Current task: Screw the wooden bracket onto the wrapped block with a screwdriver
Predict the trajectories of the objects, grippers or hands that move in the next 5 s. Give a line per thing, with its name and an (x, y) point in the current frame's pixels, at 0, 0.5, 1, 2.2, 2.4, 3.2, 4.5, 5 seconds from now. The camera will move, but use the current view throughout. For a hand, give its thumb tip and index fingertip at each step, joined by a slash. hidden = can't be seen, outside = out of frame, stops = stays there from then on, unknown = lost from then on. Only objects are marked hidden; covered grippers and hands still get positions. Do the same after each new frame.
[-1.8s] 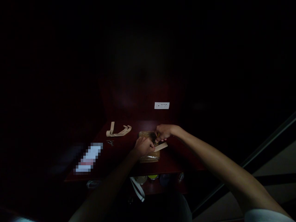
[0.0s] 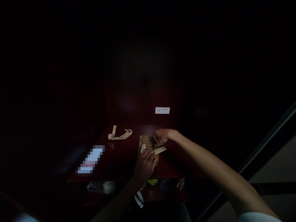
left hand: (156, 159)/(157, 153) (158, 159)/(157, 152) (152, 157)/(153, 155) (153, 152)/(151, 150) stops

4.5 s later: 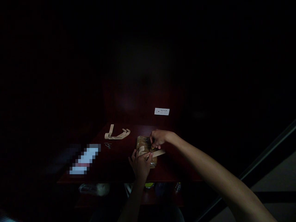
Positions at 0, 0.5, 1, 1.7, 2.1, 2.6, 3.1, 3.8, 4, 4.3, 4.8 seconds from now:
right hand: (153, 149)/(152, 148) (153, 149)/(151, 147) (151, 149)/(151, 142) (154, 153)/(152, 147) (151, 149)/(152, 142) (154, 151)/(151, 145) (149, 148)/(150, 140) (154, 151)/(154, 143) stops

